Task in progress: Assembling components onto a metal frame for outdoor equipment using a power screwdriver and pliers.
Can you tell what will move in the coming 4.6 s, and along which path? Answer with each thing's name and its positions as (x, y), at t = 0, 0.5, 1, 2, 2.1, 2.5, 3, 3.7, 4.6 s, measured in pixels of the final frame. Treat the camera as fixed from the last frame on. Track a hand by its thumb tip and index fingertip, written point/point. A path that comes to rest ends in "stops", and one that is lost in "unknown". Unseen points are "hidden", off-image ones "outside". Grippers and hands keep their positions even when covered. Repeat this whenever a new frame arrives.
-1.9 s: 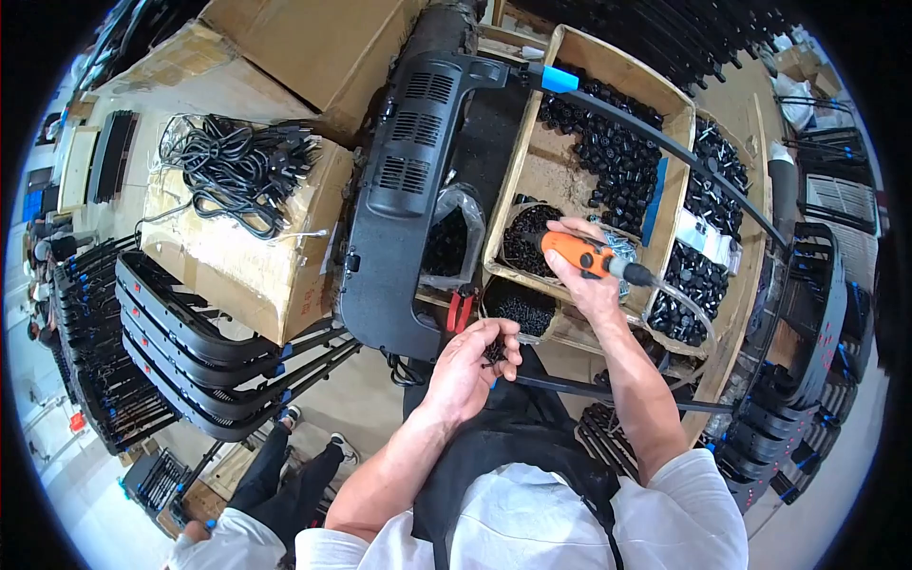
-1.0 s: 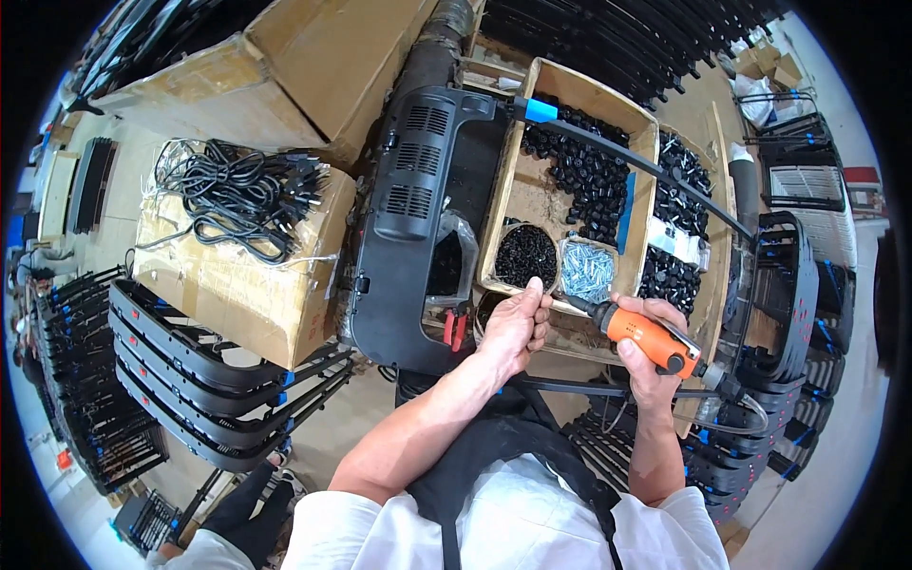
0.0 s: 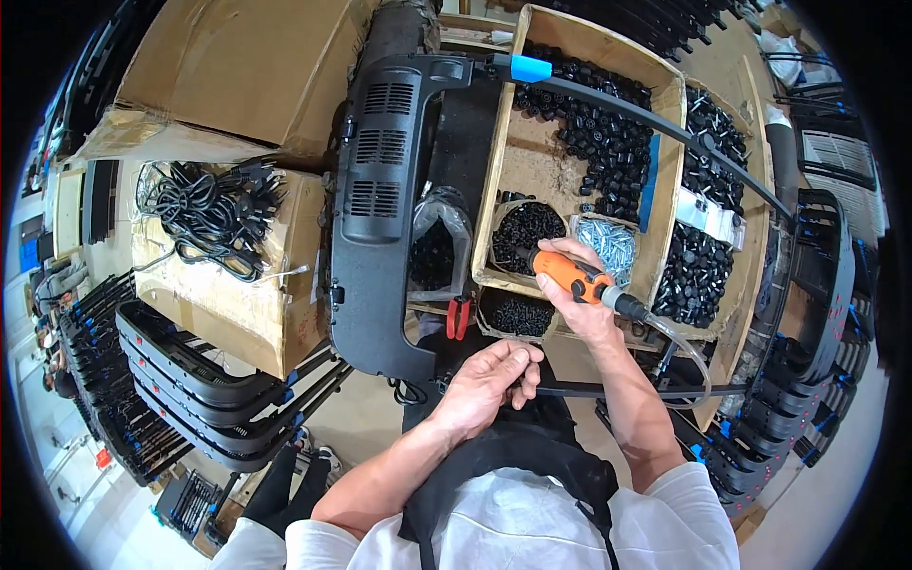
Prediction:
orange pneumatic screwdriver: (573, 276) (561, 270) (559, 268) (632, 360) (621, 378) (571, 257) (557, 254) (639, 344) (468, 474)
handful of small black screws: hidden hidden hidden (488, 363) (487, 359) (492, 366) (486, 367) (526, 314) (415, 395)
left hand: (523, 353)/(539, 359) (519, 362)/(529, 364) (512, 355)/(523, 364) (483, 329)/(501, 336) (476, 321)/(494, 330) (483, 333)/(500, 337) (478, 337)/(495, 338) (511, 274)/(539, 290) (405, 366)/(424, 370)
right hand: (542, 279)/(554, 244) (530, 272)/(540, 239) (527, 269)/(537, 235) (596, 373)/(619, 325) (585, 390)/(607, 347) (537, 259)/(552, 226) (527, 258)/(540, 225) (603, 353)/(630, 303) (440, 468)/(456, 441)

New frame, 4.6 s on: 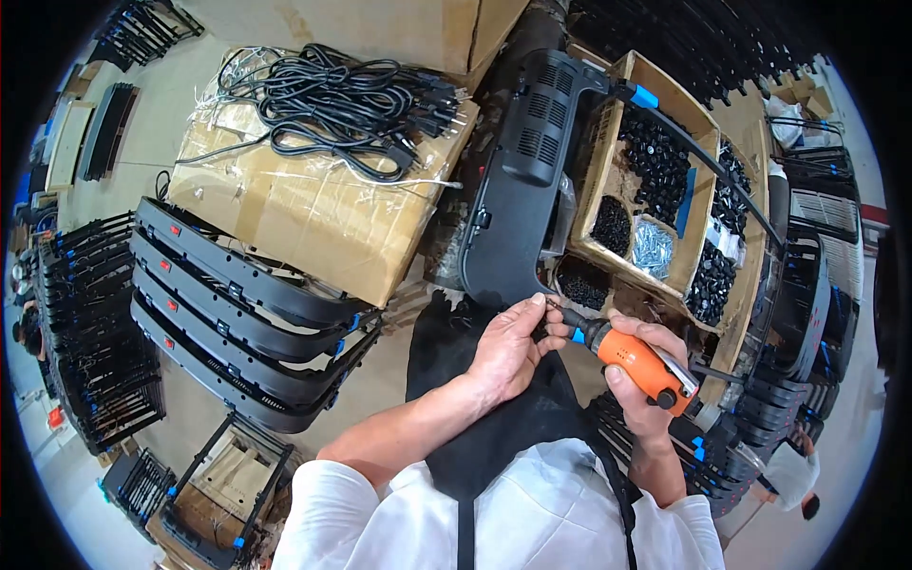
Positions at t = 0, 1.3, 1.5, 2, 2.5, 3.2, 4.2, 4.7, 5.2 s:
orange pneumatic screwdriver: (644, 366) (610, 371) (599, 367) (590, 363) (592, 393) (578, 397) (547, 359) (555, 354) (557, 336)
handful of small black screws: (540, 329) hidden hidden hidden (495, 350) (498, 355) hidden hidden (488, 304)
left hand: (536, 299)/(554, 304) (522, 290)/(536, 279) (522, 295)/(533, 282) (497, 326)/(506, 324) (495, 309)/(504, 331) (504, 317)/(511, 335) (500, 329)/(516, 332) (490, 318)/(504, 322) (479, 269)/(495, 274)
right hand: (608, 374)/(639, 333) (577, 370)/(596, 336) (566, 365)/(581, 333) (561, 365)/(568, 338) (561, 394)/(574, 358) (544, 400)/(555, 363) (519, 357)/(520, 331) (527, 357)/(528, 322) unknown

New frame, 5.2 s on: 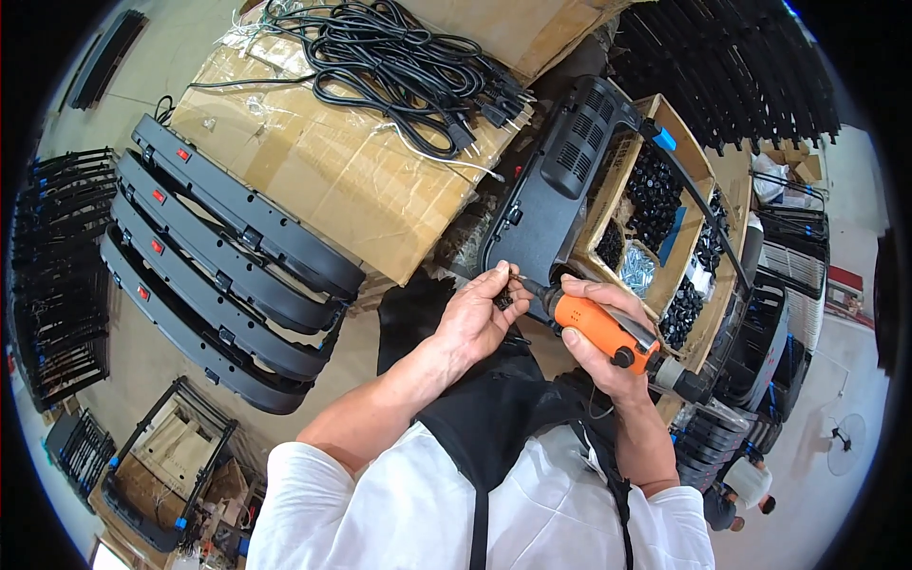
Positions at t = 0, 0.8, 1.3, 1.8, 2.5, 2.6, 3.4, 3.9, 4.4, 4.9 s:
orange pneumatic screwdriver: (583, 335) (602, 302) (570, 275) (560, 270) (724, 227) (734, 209) (720, 159) (722, 144) (708, 131) (690, 119)
handful of small black screws: (503, 298) (508, 283) hidden hidden hidden hidden (642, 161) (643, 155) (651, 176) (641, 169)
left hand: (500, 263)/(514, 270) (499, 251)/(517, 255) (508, 270)/(526, 281) (502, 288)/(518, 296) (589, 217)/(599, 227) (609, 182)/(617, 195) (634, 133)/(645, 140) (634, 129)/(645, 133) (645, 152)/(657, 160) (629, 162)/(638, 174)

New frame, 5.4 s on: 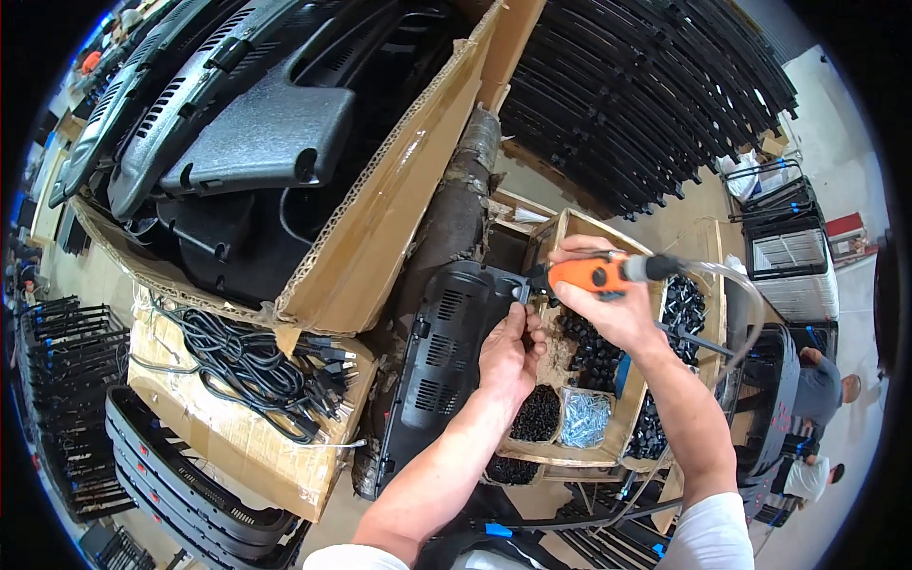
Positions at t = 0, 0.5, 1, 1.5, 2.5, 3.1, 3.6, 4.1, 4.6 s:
orange pneumatic screwdriver: (591, 274) (607, 271) (562, 243) (555, 241) (550, 288) (506, 267) (523, 269) outside (569, 483)
handful of small black screws: (529, 339) (520, 308) hidden hidden (471, 330) (499, 389) hidden hidden hidden
black metal frame with vented plastic cover: (435, 369) (435, 369) (435, 369) (435, 369) (435, 369) (435, 369) (435, 369) (435, 369) (430, 388)
left hand: (514, 306)/(531, 310) (500, 280)/(516, 279) (524, 322)/(544, 327) (498, 342)/(511, 337) (448, 300)/(466, 296) (486, 368)/(502, 362) (457, 440)/(472, 434) (526, 456)/(526, 457) (533, 510)/(501, 501)
right hand: (561, 290)/(566, 247) (569, 290)/(573, 241) (519, 266)/(525, 222) (513, 268)/(512, 241) (485, 327)/(488, 269) (445, 305)/(446, 273) (462, 319)/(471, 264) outside (580, 493)/(577, 487)

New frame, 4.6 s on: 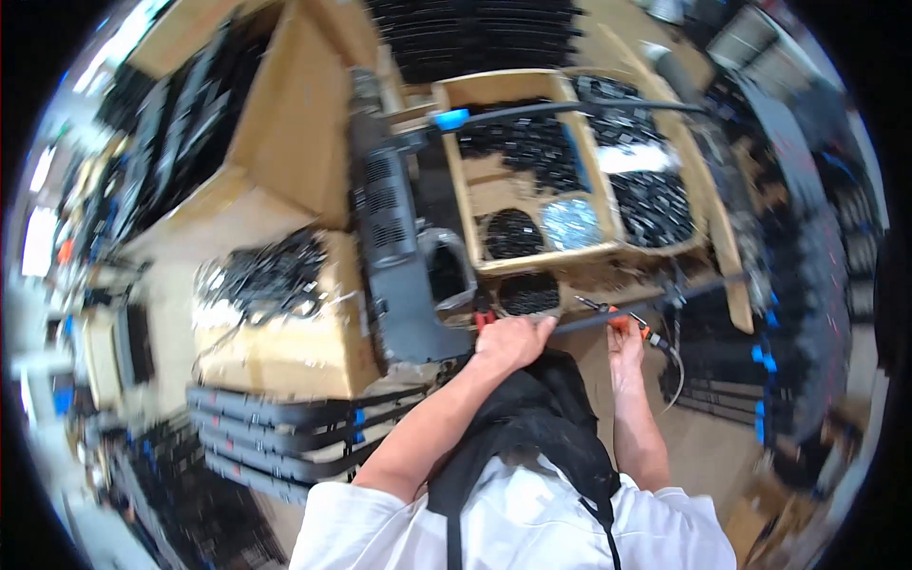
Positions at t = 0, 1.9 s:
orange pneumatic screwdriver: (627, 323) outside
black metal frame with vented plastic cover: (392, 245) (189, 508)
left hand: (551, 322)/(524, 333) (286, 568)/(282, 546)
right hand: (630, 317)/(626, 314) outside/(564, 365)

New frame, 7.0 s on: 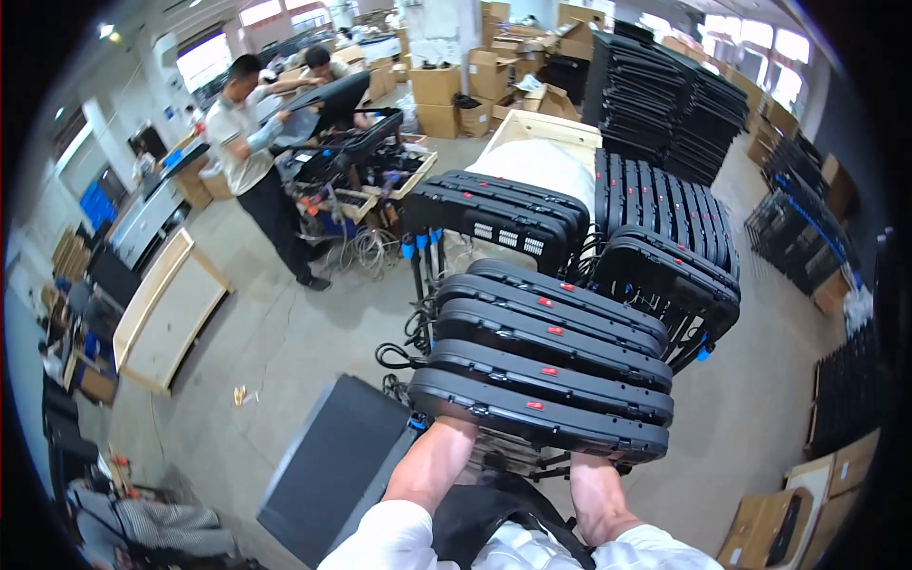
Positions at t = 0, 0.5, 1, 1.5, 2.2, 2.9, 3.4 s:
black metal frame with vented plastic cover: (539, 415) (518, 363) (528, 405) (460, 290) hidden hidden hidden
stack of black frames with plastic covers and red switches: (549, 331) (514, 246) (533, 260) (533, 260) hidden hidden hidden
right hand: (576, 361)/(558, 354) (575, 351)/(563, 345) (559, 457)/(550, 456) outside outside unknown

